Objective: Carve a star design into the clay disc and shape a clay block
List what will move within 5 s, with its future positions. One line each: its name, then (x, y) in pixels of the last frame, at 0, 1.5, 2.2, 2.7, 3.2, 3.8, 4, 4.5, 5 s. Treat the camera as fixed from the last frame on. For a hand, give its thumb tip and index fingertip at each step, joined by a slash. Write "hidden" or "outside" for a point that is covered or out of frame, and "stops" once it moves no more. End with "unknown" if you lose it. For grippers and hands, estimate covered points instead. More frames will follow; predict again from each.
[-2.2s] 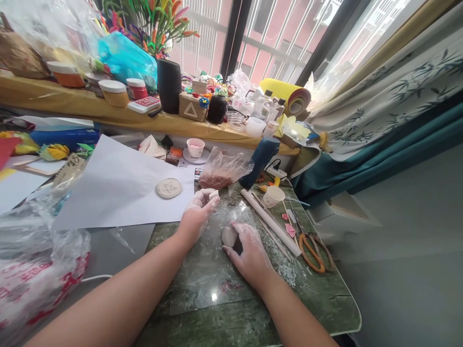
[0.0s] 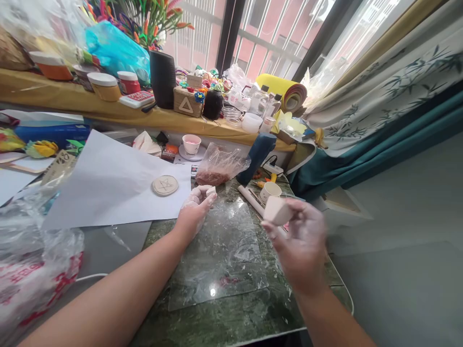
pale clay block: (276, 211) (262, 208) (230, 232) (315, 190) (223, 233) (238, 229) (243, 222) (223, 230) (219, 238)
right hand: (254, 228)/(272, 207) (256, 213)/(261, 202) (229, 240)/(228, 222) (295, 205)/(318, 186) (225, 240)/(226, 220) (241, 225)/(234, 225) (252, 214)/(250, 213) (230, 234)/(236, 214) (221, 246)/(213, 233)

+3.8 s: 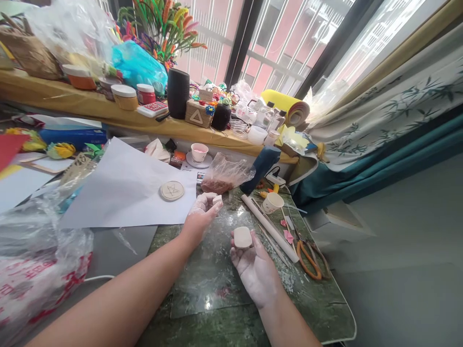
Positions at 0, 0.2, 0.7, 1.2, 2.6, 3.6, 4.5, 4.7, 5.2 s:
pale clay block: (242, 237) (249, 230) (228, 238) (223, 246) (225, 246) (224, 264) (239, 248) (239, 248) (228, 245)
right hand: (246, 233)/(239, 233) (257, 223)/(255, 221) (234, 242)/(241, 222) (225, 253)/(218, 239) (230, 254)/(222, 240) (222, 279)/(219, 253) (230, 261)/(235, 238) (236, 258)/(236, 239) (227, 255)/(233, 234)

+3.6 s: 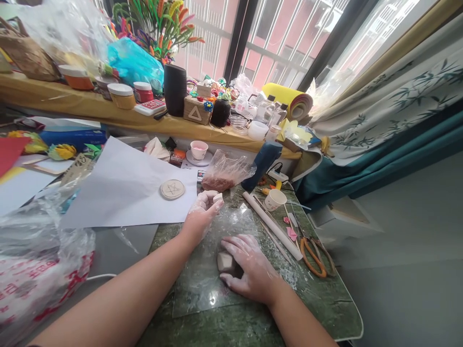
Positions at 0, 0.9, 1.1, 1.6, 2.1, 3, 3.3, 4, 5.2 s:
pale clay block: (226, 262) (240, 246) (240, 246) (229, 243) (230, 242) (251, 230) (245, 233) (230, 240) (234, 241)
right hand: (224, 277)/(220, 251) (231, 259)/(236, 235) (238, 256)/(238, 237) (229, 253)/(233, 232) (231, 247)/(230, 238) (246, 237)/(254, 222) unknown

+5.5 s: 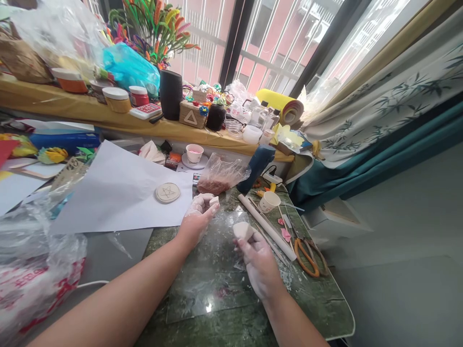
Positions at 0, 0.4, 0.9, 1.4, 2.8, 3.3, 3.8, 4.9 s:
pale clay block: (242, 231) (235, 232) (226, 245) (228, 242) (222, 248) (232, 243) (224, 248) (231, 248)
right hand: (240, 239)/(239, 229) (242, 232)/(238, 230) (240, 254)/(236, 240) (227, 248)/(225, 232) (232, 261)/(232, 237) (228, 238)/(229, 231) (239, 255)/(240, 238) (240, 260)/(242, 241)

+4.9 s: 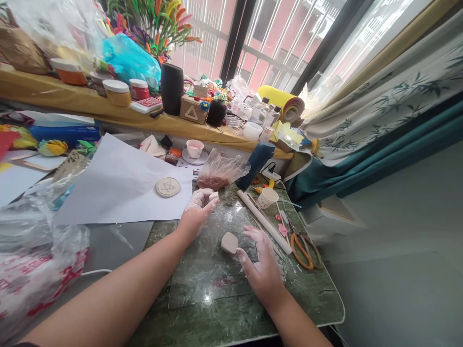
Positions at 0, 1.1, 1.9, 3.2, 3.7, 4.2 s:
pale clay block: (229, 243) (223, 237) (226, 238) (228, 238) (257, 216) (226, 242)
right hand: (237, 254)/(240, 236) (219, 247)/(219, 226) (228, 245)/(233, 225) (227, 248)/(230, 229) (255, 224)/(262, 208) (227, 250)/(234, 229)

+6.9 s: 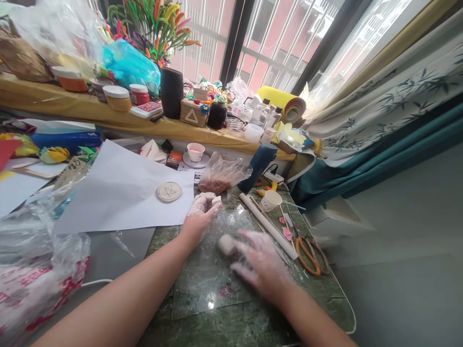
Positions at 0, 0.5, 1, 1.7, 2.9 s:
right hand: (246, 254)/(244, 238) (225, 254)/(222, 237) (231, 256)/(233, 233) (227, 246)/(228, 228) (221, 256)/(222, 236)

